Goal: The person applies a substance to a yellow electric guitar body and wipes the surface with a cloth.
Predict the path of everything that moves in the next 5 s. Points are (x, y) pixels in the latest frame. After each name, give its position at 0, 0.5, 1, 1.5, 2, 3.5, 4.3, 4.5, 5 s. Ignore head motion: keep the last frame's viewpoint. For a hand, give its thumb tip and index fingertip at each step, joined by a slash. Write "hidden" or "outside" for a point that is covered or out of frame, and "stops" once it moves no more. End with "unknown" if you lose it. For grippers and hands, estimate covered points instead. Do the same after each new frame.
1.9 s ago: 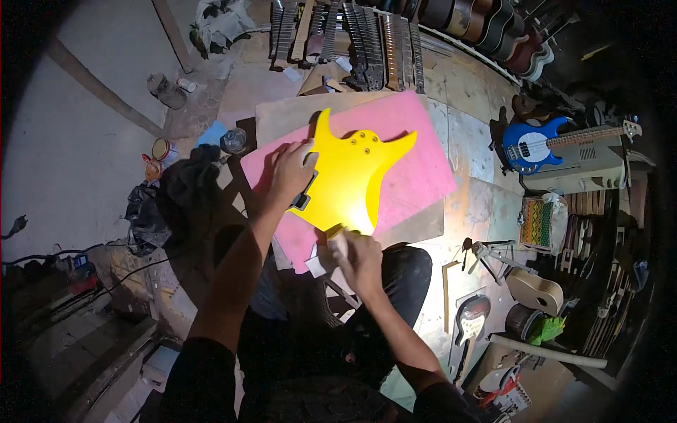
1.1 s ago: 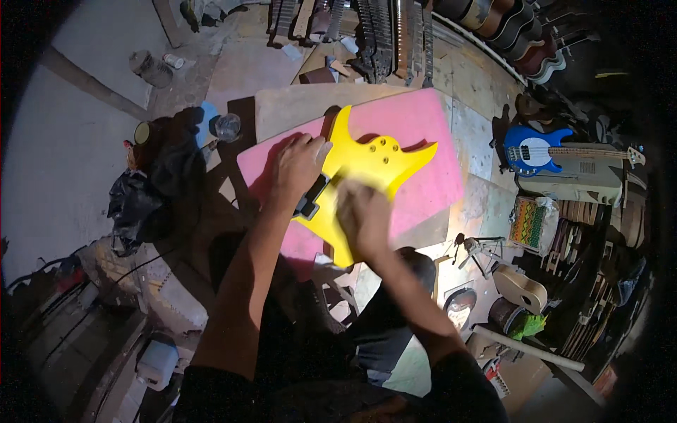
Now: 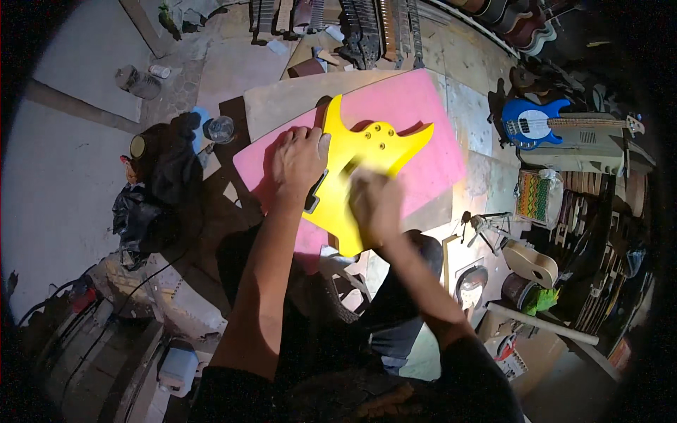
small sanding block with sandpaper: (358, 173) (348, 226) (372, 168) (386, 147) (370, 210) (383, 155) (433, 132) (346, 198) (340, 193)
right hand: (365, 178)/(369, 177) (357, 227)/(356, 215) (363, 188)/(372, 187) (385, 171)/(391, 172) (375, 210)/(376, 214) (377, 178)/(387, 178) (412, 142)/(420, 141) (363, 194)/(370, 184) (347, 204)/(349, 187)

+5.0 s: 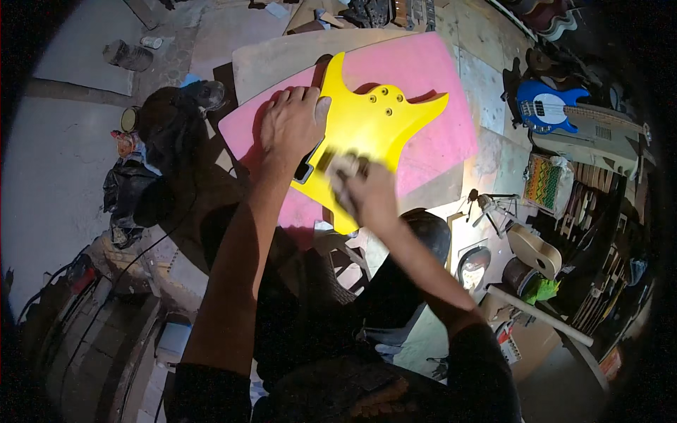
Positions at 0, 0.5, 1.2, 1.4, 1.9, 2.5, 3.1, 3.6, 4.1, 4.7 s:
small sanding block with sandpaper: (338, 163) (357, 91) (349, 188) (363, 137) (362, 134) (328, 87) (346, 53) (342, 64) (334, 138) (309, 95)
left hand: (322, 102)/(311, 94) (303, 91)/(304, 91) (307, 92)/(303, 97) (312, 90)/(307, 97) (312, 92)/(307, 96) (305, 89)/(306, 98) (300, 89)/(300, 92) (300, 91)/(297, 97) (301, 92)/(297, 88) (296, 93)/(287, 77)
right hand: (346, 175)/(348, 156) (351, 110)/(354, 99) (374, 202)/(362, 169) (364, 165)/(369, 134) (349, 161)/(364, 131) (329, 100)/(331, 82) (341, 73)/(347, 58) (335, 90)/(340, 70) (327, 160)/(333, 138) (314, 128)/(311, 106)

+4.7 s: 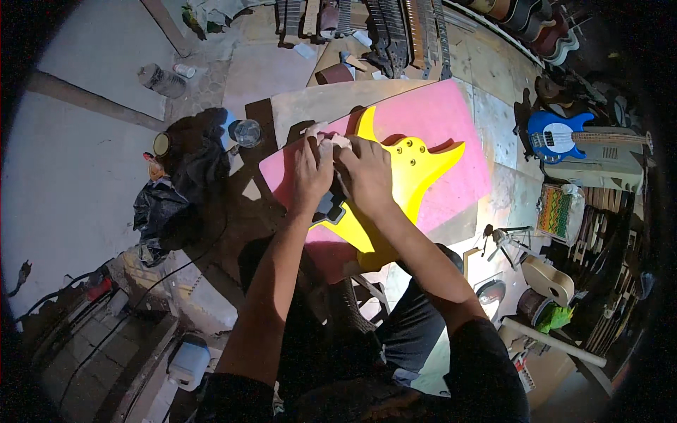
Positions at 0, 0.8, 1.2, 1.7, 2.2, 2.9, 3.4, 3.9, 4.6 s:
small sanding block with sandpaper: (338, 144) (388, 130) (402, 133) (403, 163) (388, 196) (465, 149) (420, 178) (468, 146) (409, 208)
left hand: (326, 142)/(317, 124) (337, 139)/(333, 138) (345, 144)/(337, 138) (344, 145)/(335, 138) (342, 146)/(333, 140) (365, 185)/(343, 143) (355, 185)/(344, 141) (357, 186)/(344, 144) (376, 180)/(358, 136)
right hand: (342, 174)/(341, 155) (377, 162)/(386, 140) (388, 162)/(397, 145) (396, 181)/(406, 167) (394, 203)/(400, 190) (449, 156)/(458, 156) (425, 177)/(435, 176) (452, 155)/(461, 158) (401, 225)/(408, 215)

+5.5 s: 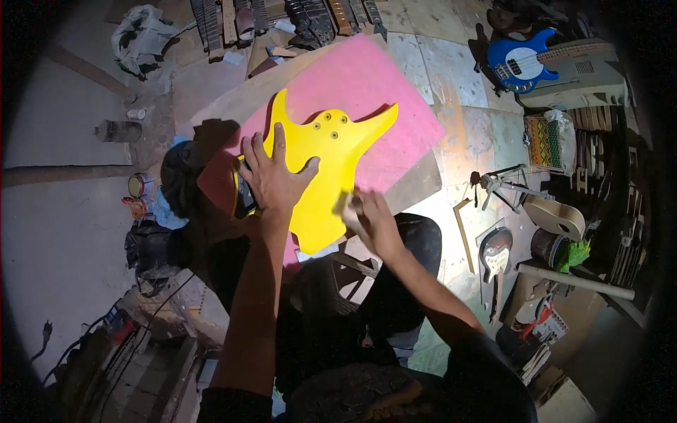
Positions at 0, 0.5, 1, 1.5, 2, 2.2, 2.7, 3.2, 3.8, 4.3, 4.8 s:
small sanding block with sandpaper: (349, 206) (349, 176) (342, 177) (348, 210) (347, 162) (348, 204) (353, 156) (347, 214) (346, 163) (349, 213) (350, 182)
right hand: (348, 206)/(353, 192) (350, 190)/(354, 176) (346, 201)/(347, 188) (346, 213)/(348, 199) (349, 190)/(352, 175) (347, 210)/(353, 194) (351, 182)/(360, 168) (350, 217)/(352, 203) (346, 189)/(351, 174) (349, 221)/(354, 206) (351, 192)/(357, 179)

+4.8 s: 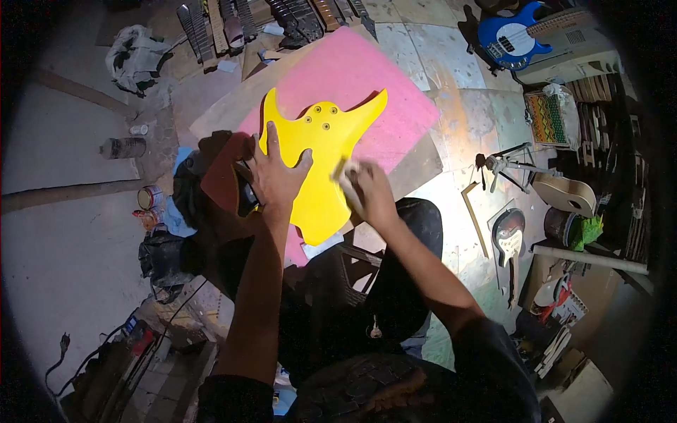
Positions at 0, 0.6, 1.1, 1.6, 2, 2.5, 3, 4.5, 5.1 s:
small sanding block with sandpaper: (347, 172) (376, 103) (325, 147) (282, 201) (252, 215) (240, 168) (251, 143) (299, 148) (312, 226)
left hand: (305, 154)/(269, 124) (303, 154)/(271, 124) (262, 160)/(249, 141) (251, 184)/(254, 178) (212, 181)/(253, 174) (200, 185)/(247, 170) (219, 176)/(250, 168) (258, 175)/(247, 169) (258, 176)/(247, 171)
right hand: (349, 182)/(354, 168) (367, 129)/(374, 123) (323, 179)/(323, 164) (288, 207)/(291, 195) (266, 223)/(250, 216) (253, 173)/(245, 164) (254, 158)/(248, 148) (302, 173)/(301, 165) (309, 232)/(307, 220)

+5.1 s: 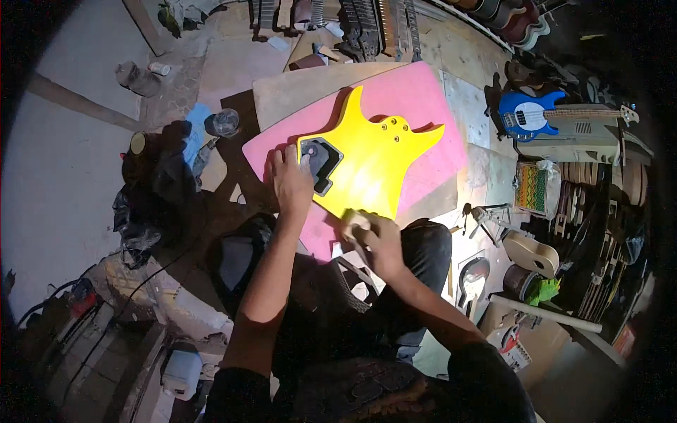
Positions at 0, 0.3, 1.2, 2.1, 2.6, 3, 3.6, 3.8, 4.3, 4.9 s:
small sanding block with sandpaper: (354, 224) (342, 179) (332, 202) (374, 199) (368, 232) (364, 209) (352, 178) (398, 111) (451, 134) (394, 179)
right hand: (351, 229)/(350, 217) (344, 202)/(347, 189) (339, 221)/(335, 208) (375, 211)/(379, 200) (367, 249)/(370, 236) (359, 222)/(368, 209) (353, 184)/(359, 172) (392, 118)/(399, 111) (451, 136)/(456, 139) (397, 179)/(400, 175)

